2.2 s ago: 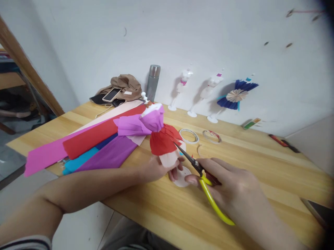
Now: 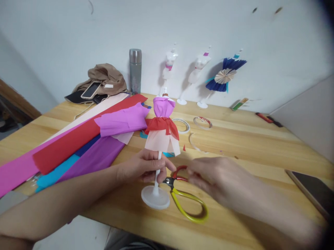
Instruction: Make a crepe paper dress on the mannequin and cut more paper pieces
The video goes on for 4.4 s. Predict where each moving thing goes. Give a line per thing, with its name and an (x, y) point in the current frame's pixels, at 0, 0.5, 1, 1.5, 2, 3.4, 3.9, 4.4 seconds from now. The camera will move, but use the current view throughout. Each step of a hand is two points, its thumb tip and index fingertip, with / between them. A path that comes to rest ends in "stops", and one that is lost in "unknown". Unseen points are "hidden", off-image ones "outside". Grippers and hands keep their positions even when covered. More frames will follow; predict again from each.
mannequin with purple and red paper dress: (162, 128) (169, 135) (171, 136) (171, 138) (164, 129) (143, 103) (149, 106) (150, 109)
thin red paper scrap: hidden (182, 146) (181, 148) (182, 146) (203, 143) hidden hidden hidden
blue paper leaf cutout: (169, 154) (169, 154) (169, 154) (169, 154) (169, 154) (171, 152) (169, 150) (167, 146)
left hand: (169, 162)/(174, 173) (178, 172)/(180, 181) (178, 175)/(180, 185) (177, 176)/(180, 187) (170, 163)/(174, 173) (150, 135)/(156, 142) (152, 138)/(158, 147) (153, 141)/(158, 149)

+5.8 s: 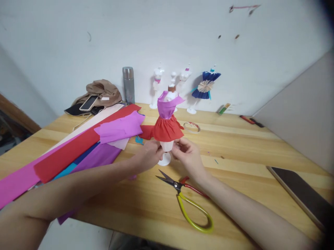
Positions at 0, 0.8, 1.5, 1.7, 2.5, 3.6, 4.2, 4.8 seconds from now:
mannequin with purple and red paper dress: (167, 126) (166, 129) (160, 124) (161, 124) (161, 125) (168, 129) (203, 109) (192, 103)
left hand: (162, 150)/(161, 157) (165, 153)/(163, 159) (167, 152)/(165, 153) (166, 152)/(165, 153) (167, 154)/(164, 154) (165, 158)/(164, 161) (159, 146)/(161, 149) (163, 154)/(157, 156)
right hand: (169, 146)/(170, 144) (180, 133)/(183, 142) (171, 147)/(173, 148) (173, 148)/(176, 150) (176, 147)/(178, 147) (162, 154)/(166, 153) (184, 131)/(187, 132) (178, 117)/(180, 120)

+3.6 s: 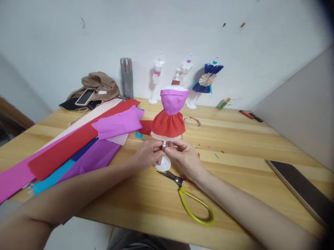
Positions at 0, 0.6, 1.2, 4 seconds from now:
mannequin with purple and red paper dress: (169, 123) (205, 102) (193, 97) (182, 99)
left hand: (166, 153)/(165, 157) (160, 141)/(162, 144) (163, 149)/(158, 151) (159, 147)/(153, 151)
right hand: (163, 149)/(167, 148) (186, 125)/(188, 126) (179, 111)/(181, 114) (192, 133)/(187, 134)

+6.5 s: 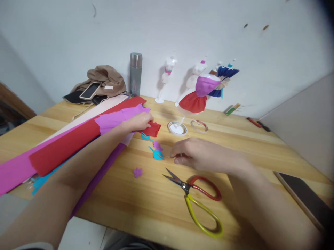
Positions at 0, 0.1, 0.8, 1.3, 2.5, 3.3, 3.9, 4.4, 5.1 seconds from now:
small folded red crepe paper piece: (152, 129) (154, 127) (179, 125) (177, 121) (174, 136) (178, 143) (179, 144) (177, 140) (173, 142)
left hand: (148, 125)/(150, 125) (151, 123)/(152, 124) (176, 124)/(182, 125) (177, 115)/(177, 116) (170, 128)/(168, 126) (174, 128)/(172, 133) (170, 127)/(171, 130) (169, 130)/(170, 129) (171, 132)/(171, 129)
right hand: (176, 159)/(179, 165) (175, 156)/(178, 163) (176, 126)/(176, 126) (179, 129)/(180, 131) (176, 132)/(178, 133) (175, 134)/(176, 134) (174, 134)/(174, 136) (174, 135)/(174, 135) (176, 133)/(176, 132)

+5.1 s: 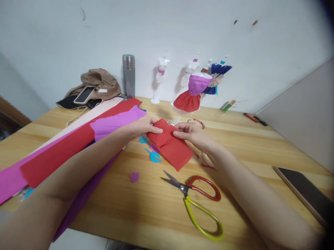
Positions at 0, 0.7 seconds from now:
small folded red crepe paper piece: (169, 144) (167, 136)
right hand: (171, 134)/(172, 134) (174, 130)/(174, 127)

